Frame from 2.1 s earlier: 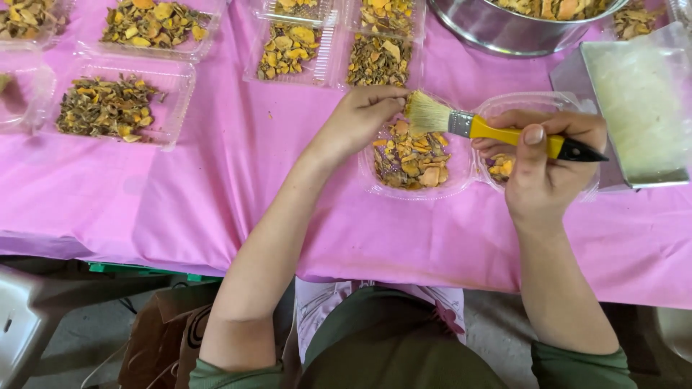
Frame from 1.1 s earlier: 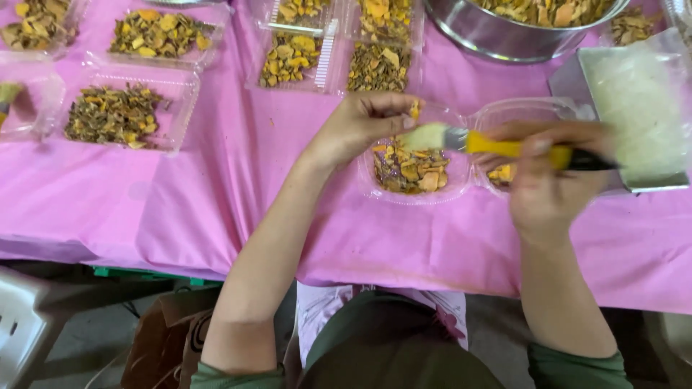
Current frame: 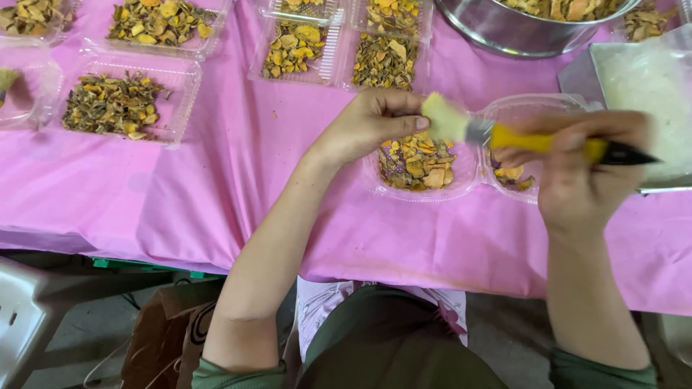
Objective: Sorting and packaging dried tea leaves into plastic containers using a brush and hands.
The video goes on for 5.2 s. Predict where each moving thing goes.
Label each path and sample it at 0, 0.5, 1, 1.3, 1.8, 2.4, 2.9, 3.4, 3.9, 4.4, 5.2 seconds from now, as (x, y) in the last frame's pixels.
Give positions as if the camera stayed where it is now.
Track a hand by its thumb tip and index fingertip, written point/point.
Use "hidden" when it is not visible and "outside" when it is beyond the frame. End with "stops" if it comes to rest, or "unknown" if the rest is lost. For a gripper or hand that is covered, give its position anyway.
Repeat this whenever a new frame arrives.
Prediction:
yellow-handled paintbrush with black tip: (533, 142) (509, 151) (540, 120) (517, 143) (531, 135) (549, 122) (507, 134) (620, 112) (592, 115) (517, 133) (505, 139)
small yellow dried flake: hidden (419, 104) (420, 108) (422, 106) (425, 115) (416, 114) (412, 124) hidden hidden hidden hidden
left hand: (428, 125)/(439, 112) (419, 114)/(428, 118) (418, 119)/(433, 108) (416, 117)/(427, 117) (423, 127)/(437, 118) (422, 125)/(423, 101) (418, 132)/(409, 117) (499, 133)/(534, 103) (416, 130)/(416, 134) (396, 140)/(421, 121) (396, 132)/(412, 116)
right hand: (574, 132)/(583, 124) (537, 138)/(550, 131) (576, 127)/(581, 119) (535, 137)/(539, 126) (560, 118)/(565, 110) (584, 132)/(583, 111) (525, 138)/(521, 126) (673, 103)/(643, 101) (628, 101)/(612, 105) (537, 126)/(540, 122) (521, 142)/(515, 132)

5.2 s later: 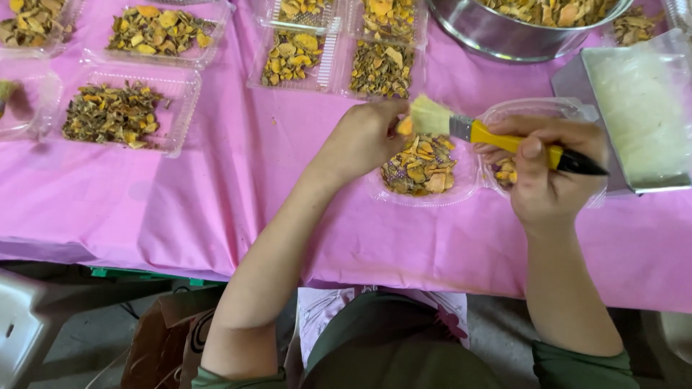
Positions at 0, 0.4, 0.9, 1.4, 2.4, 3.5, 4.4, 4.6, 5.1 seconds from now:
yellow-handled paintbrush with black tip: (504, 142) (476, 147) (534, 134) (527, 140) (505, 150) (487, 159) (649, 111) (636, 116) (597, 125)
orange dried slice: (404, 126) (402, 121) (410, 112) (417, 108) (422, 116) (402, 138) (489, 148) hidden hidden
left hand: (395, 136)/(411, 120) (395, 131)/(405, 128) (412, 127)/(414, 104) (415, 121)/(427, 99) (421, 134)/(430, 107) (408, 147)/(412, 129) (481, 155)/(494, 143) (477, 145)/(527, 106) (381, 156)/(391, 165)
right hand: (519, 144)/(513, 134) (501, 142)/(490, 134) (557, 127)/(563, 116) (562, 130)/(567, 130) (530, 142)/(534, 132) (518, 153)/(507, 143) outside/(667, 107) (682, 128)/(649, 103) (645, 116)/(617, 112)

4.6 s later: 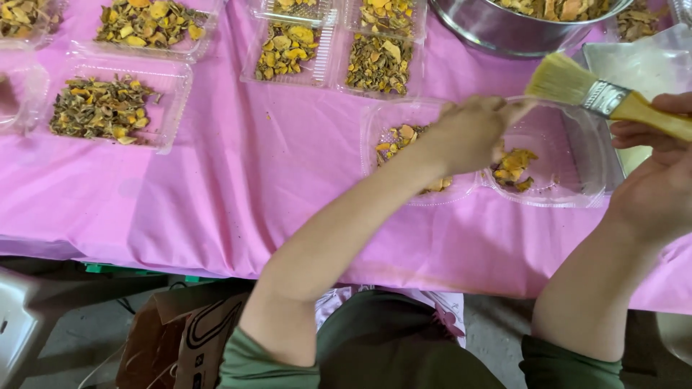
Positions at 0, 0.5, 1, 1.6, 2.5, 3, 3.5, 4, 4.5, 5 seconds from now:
yellow-handled paintbrush with black tip: (643, 112) (605, 122) (546, 133) (490, 145) (526, 122) (494, 140) (545, 110) (508, 138) (636, 112) (596, 115)
left hand: (479, 141)/(531, 101) (381, 152)/(391, 161) (404, 119)/(419, 112) (418, 103)/(421, 105) (417, 105)/(419, 116) (407, 106)/(411, 105) (416, 109)/(417, 67) (422, 113)/(423, 66) (506, 125)/(530, 123) (446, 170)/(426, 176)
right hand: (691, 125)/(657, 99) (658, 113)/(626, 108) (586, 114)/(589, 110) (512, 133)/(515, 127) (551, 117)/(558, 111) (520, 126)/(515, 123) (590, 119)/(567, 97) (525, 124)/(526, 121) outside/(654, 99) (654, 104)/(611, 104)

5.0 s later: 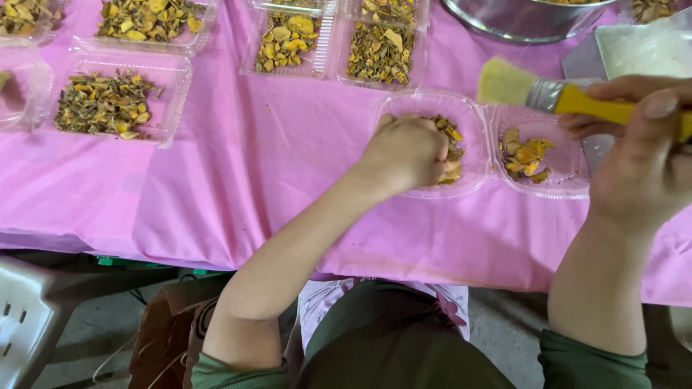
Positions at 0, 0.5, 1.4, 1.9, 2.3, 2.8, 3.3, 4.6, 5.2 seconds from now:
yellow-handled paintbrush with black tip: (599, 107) (537, 128) (504, 142) (548, 131) (546, 132) (550, 125) (570, 119) (520, 144) (512, 130)
orange-yellow dried slice: hidden (422, 114) (423, 105) (424, 100) (436, 108) (434, 108) (432, 108) (422, 105) (377, 141)
left hand: (447, 165)/(427, 171) (417, 116)/(398, 133) (408, 103)/(403, 115) (419, 104)/(424, 115) (429, 110)/(436, 126) (435, 114)/(441, 112) (436, 121)/(442, 131) (423, 127)/(434, 92) (423, 130)/(432, 112)
right hand: (659, 94)/(615, 94) (560, 117)/(560, 113) (533, 125)/(543, 124) (609, 118)/(611, 111) (585, 123)/(588, 114) (603, 110)/(603, 112) (644, 123)/(625, 112) (547, 132)/(552, 126) (535, 123)/(535, 119)

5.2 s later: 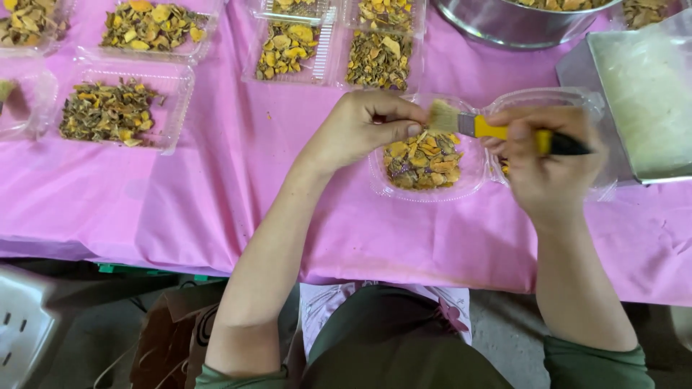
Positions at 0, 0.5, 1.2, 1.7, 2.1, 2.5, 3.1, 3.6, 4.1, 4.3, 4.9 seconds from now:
yellow-handled paintbrush with black tip: (506, 132) (515, 136) (508, 150) (506, 146) (648, 134) (596, 119) (483, 153) (543, 137) (565, 129) (555, 128) (540, 141)
orange-yellow dried slice: (374, 145) (348, 167) (391, 110) (433, 97) hidden hidden hidden hidden hidden hidden hidden
tan dried slice: hidden hidden hidden hidden hidden hidden (421, 124) (424, 121) (439, 113) (438, 113) (432, 115)
left hand: (419, 133)/(428, 116) (355, 148)/(338, 146) (386, 117)/(379, 122) (426, 104)/(420, 114) (493, 125)/(528, 109) (395, 150)/(409, 154) (412, 126)/(413, 135) (416, 124)/(395, 135) (431, 122)/(435, 109) (428, 122)/(437, 107) (422, 112)/(411, 133)
right hand: (528, 125)/(527, 121) (536, 127)/(514, 116) (536, 160)/(534, 143) (537, 141)/(523, 133) outside/(667, 115) (650, 113)/(611, 99) (498, 138)/(496, 134) (572, 126)/(572, 120) (609, 116)/(608, 115) (610, 113)/(606, 114) (578, 139)/(577, 125)

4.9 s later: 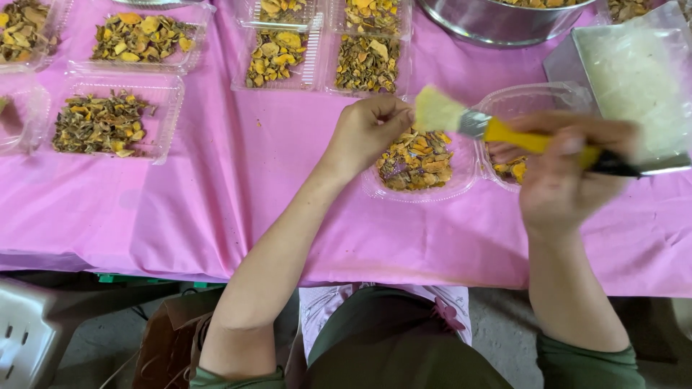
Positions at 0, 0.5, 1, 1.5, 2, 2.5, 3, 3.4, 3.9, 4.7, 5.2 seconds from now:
yellow-handled paintbrush with black tip: (522, 138) (496, 139) (481, 153) (511, 131) (538, 140) (632, 127) (584, 108) (561, 114) (530, 130) (498, 143) (523, 144)
left hand: (409, 112)/(399, 133) (405, 109)/(387, 134) (399, 113)/(377, 134) (414, 116)/(420, 117) (425, 129)/(418, 133) (479, 122)/(520, 99) (416, 145)/(417, 150) (409, 149)/(413, 154) (400, 139)/(399, 143) (418, 138)/(383, 138) (415, 140)/(428, 128)
right hand: (559, 135)/(558, 122) (498, 143)/(497, 135) (499, 159)/(501, 153) (518, 127)/(523, 123) (566, 141)/(558, 123) outside/(646, 108) (629, 96)/(592, 90) (590, 99)/(589, 97) (542, 115)/(544, 110) (507, 120)/(513, 128) (564, 129)/(556, 125)

